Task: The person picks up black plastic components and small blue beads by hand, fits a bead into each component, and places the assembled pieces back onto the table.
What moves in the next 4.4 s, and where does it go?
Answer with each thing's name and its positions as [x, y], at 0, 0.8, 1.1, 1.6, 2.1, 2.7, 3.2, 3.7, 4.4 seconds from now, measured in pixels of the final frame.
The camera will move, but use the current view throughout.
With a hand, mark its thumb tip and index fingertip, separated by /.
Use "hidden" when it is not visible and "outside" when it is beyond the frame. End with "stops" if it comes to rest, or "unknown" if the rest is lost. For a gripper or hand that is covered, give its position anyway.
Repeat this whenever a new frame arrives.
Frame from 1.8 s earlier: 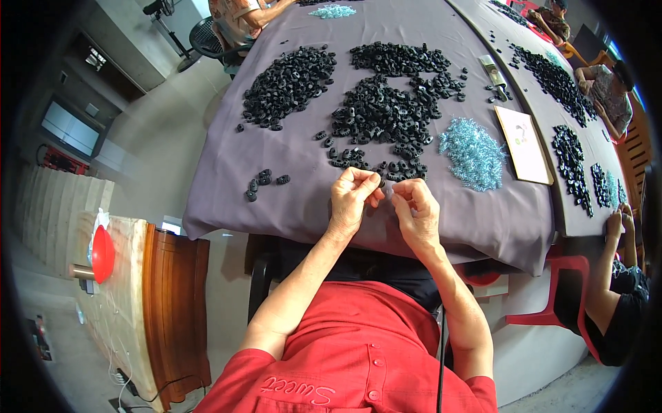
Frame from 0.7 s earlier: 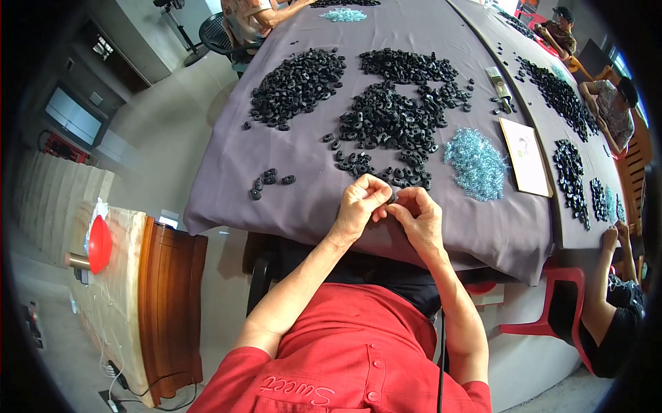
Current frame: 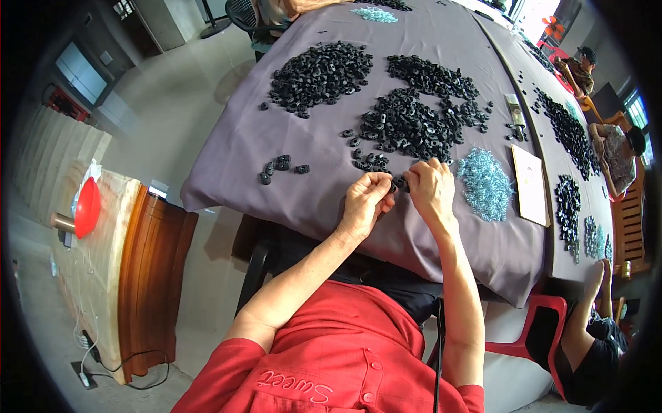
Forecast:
black plastic component: [393, 187] [402, 187] [409, 195] [410, 197] [410, 198] [409, 199] [407, 197] [406, 198] [409, 206]
left hand: [385, 179]/[389, 177] [397, 177]/[397, 179] [406, 183]/[405, 186] [407, 187]/[406, 191] [405, 189]/[408, 190] [406, 196]/[408, 195] [402, 192]/[403, 188] [402, 190]/[402, 188] [407, 195]/[408, 187]
right hand: [410, 172]/[414, 172] [416, 204]/[418, 199] [417, 205]/[416, 194] [413, 205]/[417, 195] [414, 206]/[417, 198] [413, 206]/[418, 203] [410, 205]/[416, 200] [406, 209]/[413, 198] [398, 219]/[409, 196]

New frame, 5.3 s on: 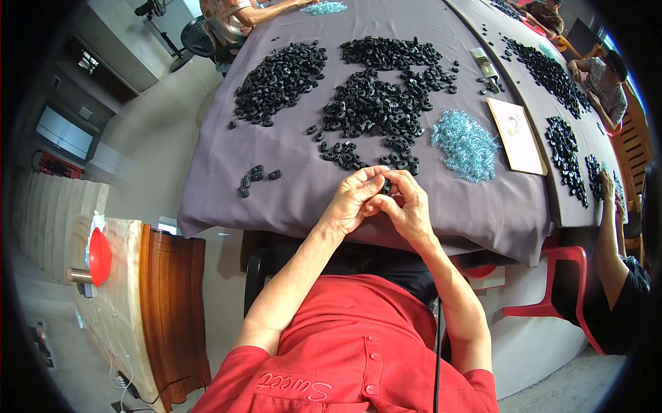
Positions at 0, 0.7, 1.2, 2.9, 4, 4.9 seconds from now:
black plastic component: [386, 187] [385, 187] [385, 187] [310, 177] [323, 177] hidden
small bunch of assembled black pieces: [255, 178] [255, 178] [255, 178] [255, 178] [255, 178] [267, 171]
left hand: [379, 176]/[385, 171] [379, 176]/[382, 170] [378, 177]/[379, 170] [300, 170]/[313, 166] [313, 172]/[320, 167] [292, 173]/[276, 162]
right hand: [375, 197]/[382, 176] [374, 195]/[382, 174] [374, 195]/[382, 175] [413, 175]/[411, 165] [441, 165]/[441, 159] [436, 166]/[437, 163]

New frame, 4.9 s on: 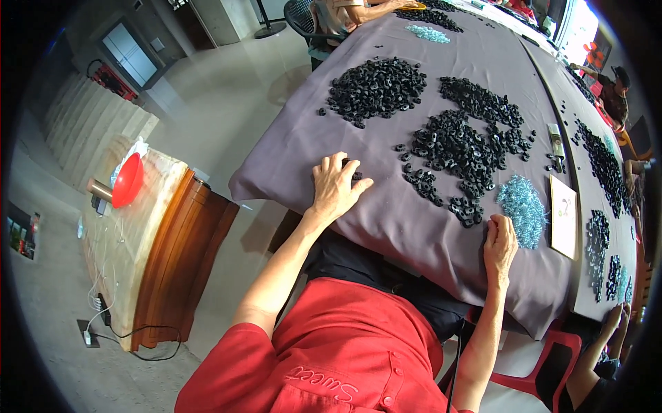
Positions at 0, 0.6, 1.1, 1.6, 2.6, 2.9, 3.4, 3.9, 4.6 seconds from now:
black plastic component: [399, 148] [399, 148] [399, 148] [399, 148] [399, 148] [399, 148] [447, 212] [452, 214] [449, 220]
left hand: [368, 179]/[356, 163] [357, 170]/[347, 167] [291, 218]/[287, 217] [304, 223]/[300, 216] [393, 147]/[396, 137] [398, 152]/[399, 144] [444, 218]/[448, 209] [445, 206]/[444, 204] [443, 213]/[446, 211]
right hand: [494, 222]/[495, 219] [494, 222]/[495, 220] [497, 221]/[498, 218] [492, 223]/[494, 220] [490, 224]/[491, 221] [489, 223]/[491, 220] [475, 222]/[475, 214] [459, 227]/[462, 220] [450, 229]/[458, 219]

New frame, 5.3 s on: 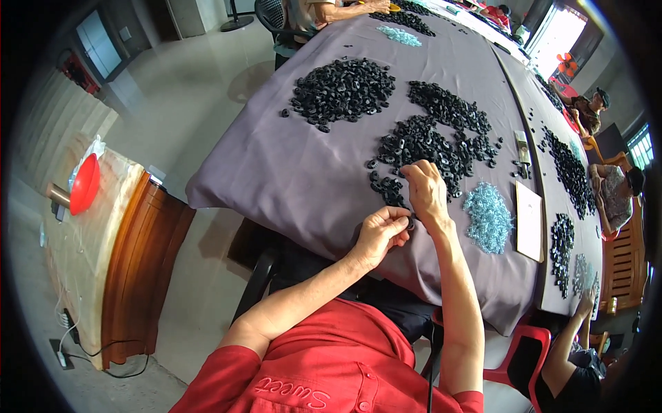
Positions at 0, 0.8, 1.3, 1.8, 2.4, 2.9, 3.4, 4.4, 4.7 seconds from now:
black plastic component: [411, 222] [412, 224] [430, 223] [426, 222] [424, 222] [425, 220] [425, 224] stops
black plastic cap piece: hidden hidden [454, 224] [431, 226] [465, 221] [450, 220] [429, 224] hidden hidden
left hand: [404, 218]/[408, 213] [408, 221]/[410, 216] [422, 214]/[423, 212] [417, 214]/[419, 209] [417, 209]/[414, 208] [416, 208]/[415, 208] [419, 212]/[417, 210] [420, 215]/[421, 213] [420, 216]/[421, 214]
right hand: [411, 175]/[407, 171] [444, 204]/[447, 197] [456, 225]/[458, 220] [439, 228]/[438, 225] [469, 226]/[469, 218] [454, 225]/[454, 218] [434, 226]/[433, 225] [433, 226]/[431, 225] [433, 227]/[428, 230]

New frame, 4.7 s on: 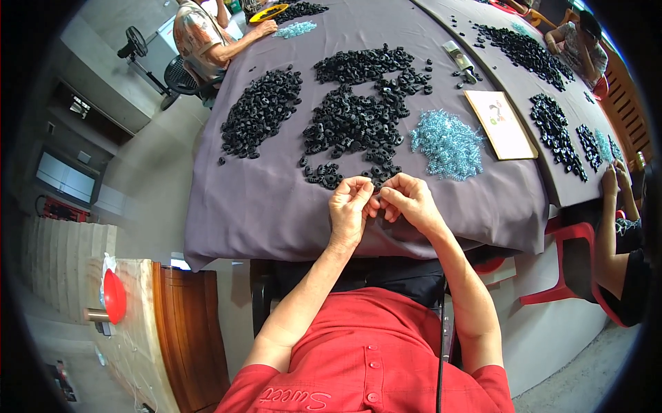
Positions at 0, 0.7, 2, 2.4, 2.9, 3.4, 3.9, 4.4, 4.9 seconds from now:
right hand: [384, 187]/[383, 192] [381, 191]/[382, 197] [383, 191]/[383, 197] [383, 189]/[386, 195] [377, 195]/[380, 200] [371, 208]/[371, 181] [369, 208]/[370, 185] [365, 208]/[367, 189] [367, 203]/[368, 189]

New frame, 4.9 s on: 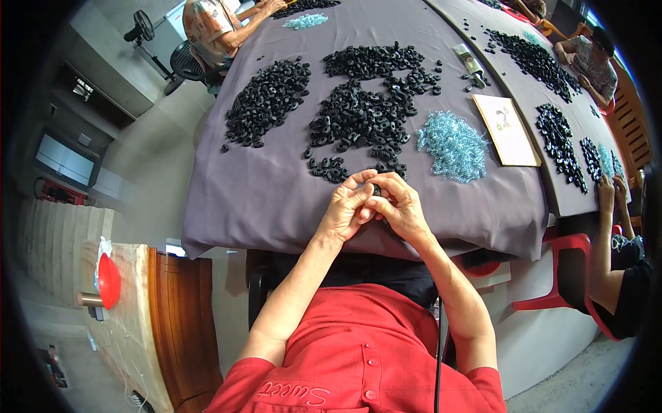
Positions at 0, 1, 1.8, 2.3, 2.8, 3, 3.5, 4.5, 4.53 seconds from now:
left hand: [368, 185]/[372, 173] [362, 183]/[371, 174] [363, 183]/[372, 176] [363, 184]/[373, 177] [363, 185]/[372, 177] [361, 184]/[371, 178] [359, 181]/[370, 176] [387, 186]/[389, 189] [387, 185]/[389, 190]
right hand: [369, 199]/[370, 185] [426, 174]/[429, 165] [429, 174]/[429, 171] [426, 176]/[425, 170] [426, 173]/[426, 167] [426, 173]/[423, 167] [427, 172]/[425, 165] [395, 184]/[393, 184] [395, 186]/[392, 185]

